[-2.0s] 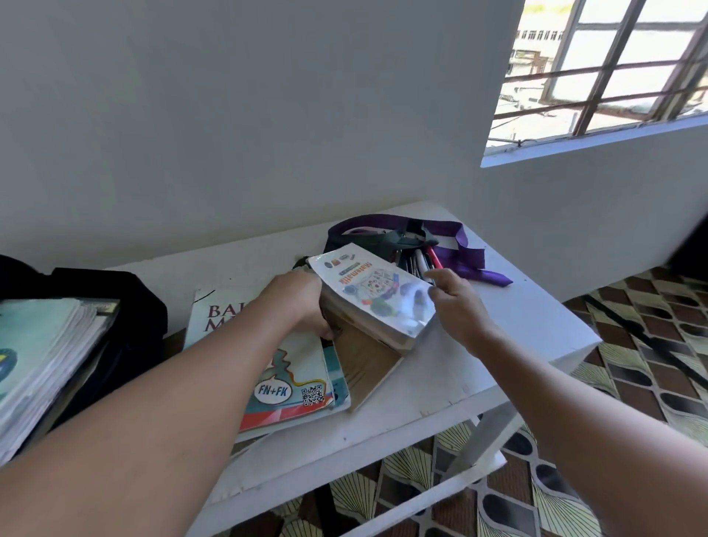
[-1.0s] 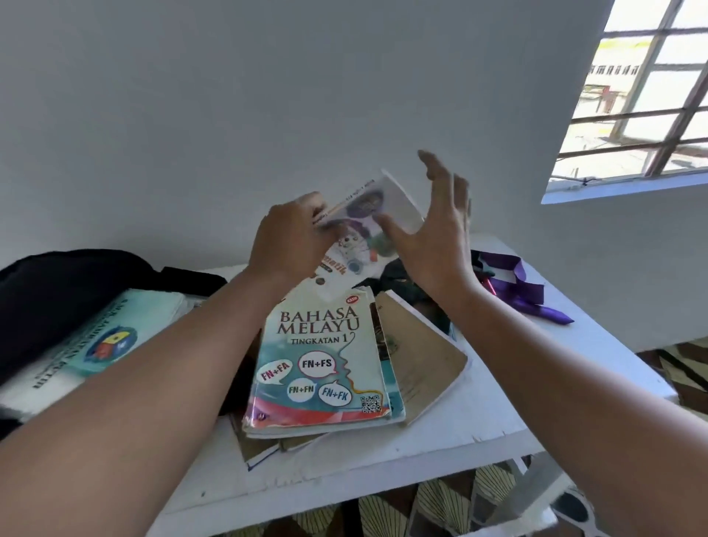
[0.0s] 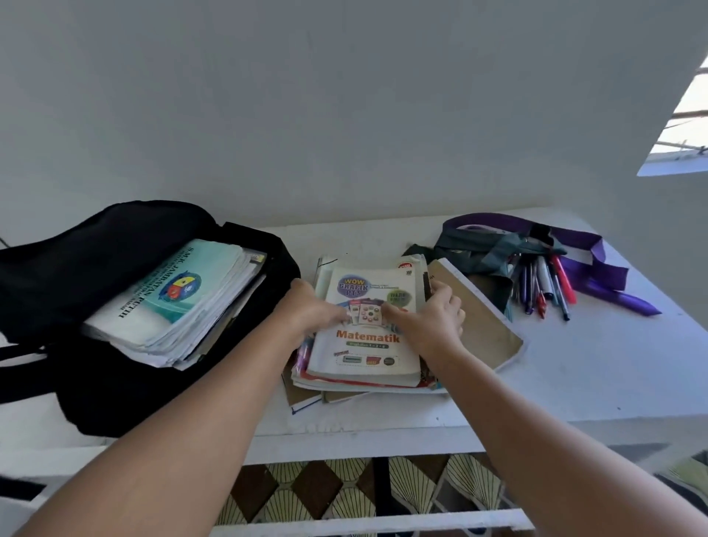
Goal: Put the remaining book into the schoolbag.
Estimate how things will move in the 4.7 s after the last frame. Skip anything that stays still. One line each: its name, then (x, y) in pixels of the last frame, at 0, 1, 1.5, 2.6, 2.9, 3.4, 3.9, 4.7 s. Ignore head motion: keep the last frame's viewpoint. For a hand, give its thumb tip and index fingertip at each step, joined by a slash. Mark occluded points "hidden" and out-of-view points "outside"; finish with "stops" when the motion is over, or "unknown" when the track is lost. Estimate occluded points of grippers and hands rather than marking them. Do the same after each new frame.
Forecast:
small white Matematik book: (367, 323) (376, 274) (372, 254) (330, 265) (320, 240) (231, 247) (228, 278) (139, 266)
stack of textbooks with Bahasa Melayu cover: (371, 330) (378, 239) (383, 218) (364, 248) (333, 267) (249, 285) (243, 305) (152, 293)
black backpack: (138, 310) (138, 310) (138, 310) (138, 310) (138, 310) (138, 310) (146, 323) (174, 314)
left hand: (351, 314)/(314, 297) (356, 268)/(324, 239) (356, 266)/(297, 261) (301, 240)/(284, 218) (262, 194)/(217, 151) (108, 252)/(94, 231) (127, 277)/(91, 252) (99, 235)/(90, 218)
right hand: (382, 303)/(433, 283) (405, 269)/(412, 236) (392, 256)/(402, 240) (391, 283)/(389, 264) (362, 264)/(357, 264) (278, 264)/(275, 267) (274, 283)/(277, 283) (137, 256)/(164, 275)

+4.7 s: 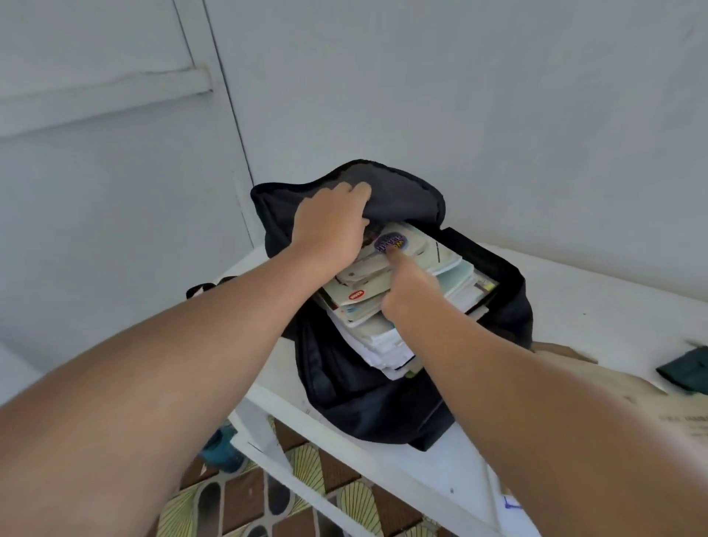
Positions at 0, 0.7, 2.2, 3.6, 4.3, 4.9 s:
tan exercise book: (653, 415) (653, 415) outside outside outside outside
tan exercise book: (577, 469) (577, 469) (606, 452) outside outside outside
brown exercise book: (527, 466) (527, 466) (527, 466) (527, 466) (589, 450) (600, 442)
black backpack: (387, 310) (388, 305) (368, 295) stops
left hand: (365, 215)/(363, 196) (531, 282)/(515, 263) (605, 437)/(566, 363) outside (565, 444)/(541, 422) (599, 388)/(573, 365)
right hand: (382, 243)/(391, 267) (541, 289)/(552, 286) outside outside (604, 422)/(637, 400) (604, 407)/(617, 399)

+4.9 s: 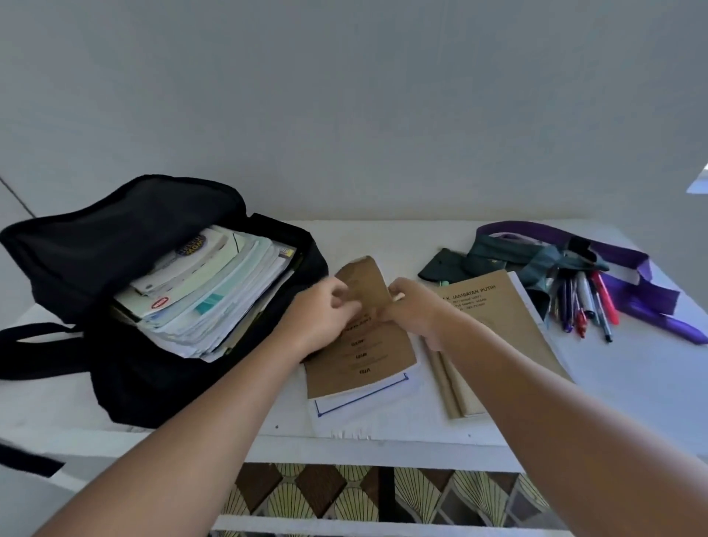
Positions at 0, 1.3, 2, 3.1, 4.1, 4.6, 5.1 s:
tan exercise book: (498, 330) (498, 330) (498, 330) (498, 330) (498, 330) (352, 198) (415, 227)
tan exercise book: (448, 385) (448, 385) (448, 385) (448, 385) (448, 385) (355, 210) (352, 241)
brown exercise book: (360, 335) (489, 320) (497, 340) (497, 340) (497, 340) (366, 204) (421, 232)
white Buku Latihan exercise book: (363, 396) (363, 396) (350, 360) (459, 278) (458, 336) (417, 246) (407, 283)
left hand: (362, 300)/(350, 291) (476, 361)/(450, 342) (364, 347)/(355, 327) (418, 269)/(417, 269) (458, 337)/(443, 335) (403, 251)/(376, 226) (402, 292)/(384, 265)
right hand: (373, 312)/(383, 304) (511, 309)/(528, 278) (376, 332)/(393, 311) (489, 301)/(496, 273) (491, 317)/(508, 323) (447, 245)/(464, 219) (417, 297)/(424, 276)

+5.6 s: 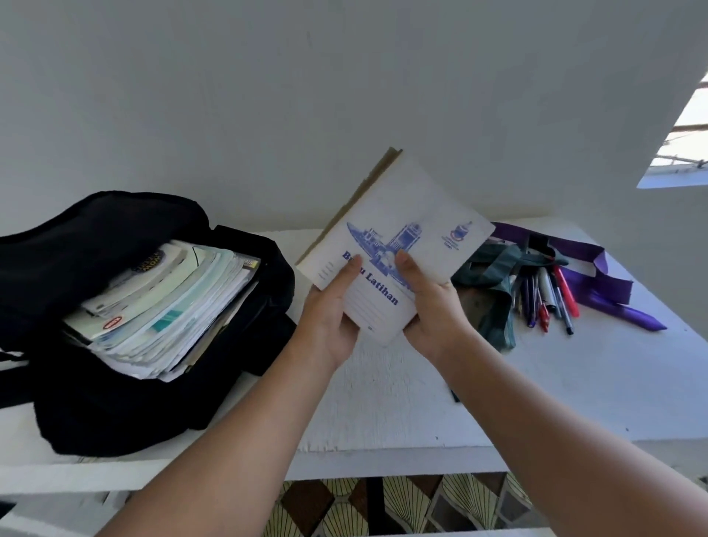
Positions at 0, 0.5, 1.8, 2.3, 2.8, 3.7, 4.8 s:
tan exercise book: (360, 194) (366, 218) hidden hidden hidden hidden hidden
brown exercise book: (363, 195) (357, 221) hidden hidden hidden hidden hidden
white Buku Latihan exercise book: (393, 246) (336, 274) (174, 276) (115, 259) (117, 272) (128, 269) hidden
black backpack: (138, 319) (138, 319) (168, 322) (156, 318) (162, 321) (163, 310) (196, 313)
left hand: (368, 265)/(364, 257) (306, 248)/(301, 227) (46, 242)/(41, 229) (38, 230)/(45, 226) (106, 232)/(87, 229) (63, 281)/(45, 252) (13, 336)/(18, 313)
right hand: (394, 258)/(395, 250) (380, 273)/(376, 256) (210, 270)/(220, 273) (120, 244)/(134, 244) (132, 240)/(166, 242) (156, 224)/(170, 207) (131, 398)/(148, 306)

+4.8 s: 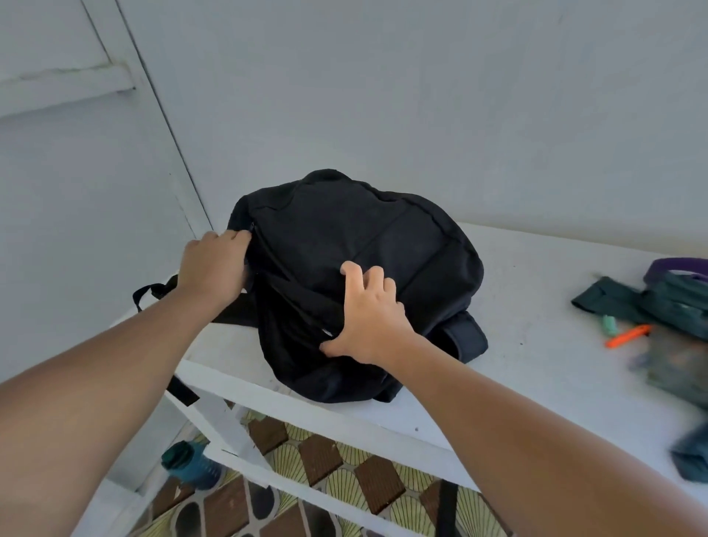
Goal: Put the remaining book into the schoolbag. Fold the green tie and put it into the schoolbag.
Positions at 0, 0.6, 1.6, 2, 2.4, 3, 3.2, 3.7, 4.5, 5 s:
black backpack: (356, 282) (359, 267) (378, 262) stops
dark green tie: (658, 304) (658, 304) outside outside (686, 309) outside outside (612, 280) (573, 282) (593, 294)
left hand: (234, 267)/(240, 249) (290, 287)/(284, 289) (622, 341)/(589, 324) (656, 387)/(621, 350) (644, 377)/(595, 347) outside/(678, 276) (670, 282)/outside (544, 198)/(573, 206) (586, 232)/(601, 229) (563, 251)/(516, 245)
right hand: (322, 350)/(345, 269) (409, 309)/(405, 246) (658, 325)/(664, 290) outside outside (678, 267)/(674, 263) (693, 270)/(695, 248) (683, 325)/(682, 308) (642, 292)/(644, 259) (683, 255)/(668, 267)

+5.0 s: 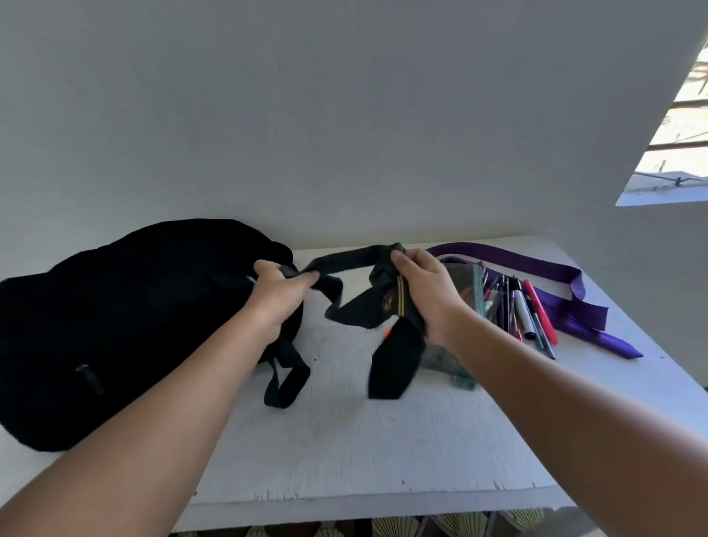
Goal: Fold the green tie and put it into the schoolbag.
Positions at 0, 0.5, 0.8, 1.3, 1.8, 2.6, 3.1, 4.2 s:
dark green tie: (356, 299) (352, 314) (363, 318) (373, 319) (370, 321) (355, 313) (357, 309) (355, 314)
left hand: (317, 270)/(285, 271) (307, 271)/(311, 282) (353, 330)/(372, 299) (345, 390)/(357, 350) (349, 387)/(354, 365) (344, 227)/(333, 251) (369, 235)/(366, 247) (372, 264)/(374, 245)
right hand: (393, 254)/(390, 265) (403, 274)/(407, 281) (396, 292)/(406, 287) (381, 364)/(378, 349) (402, 397)/(381, 373) (388, 247)/(383, 263) (387, 243)/(387, 259) (373, 258)/(366, 253)

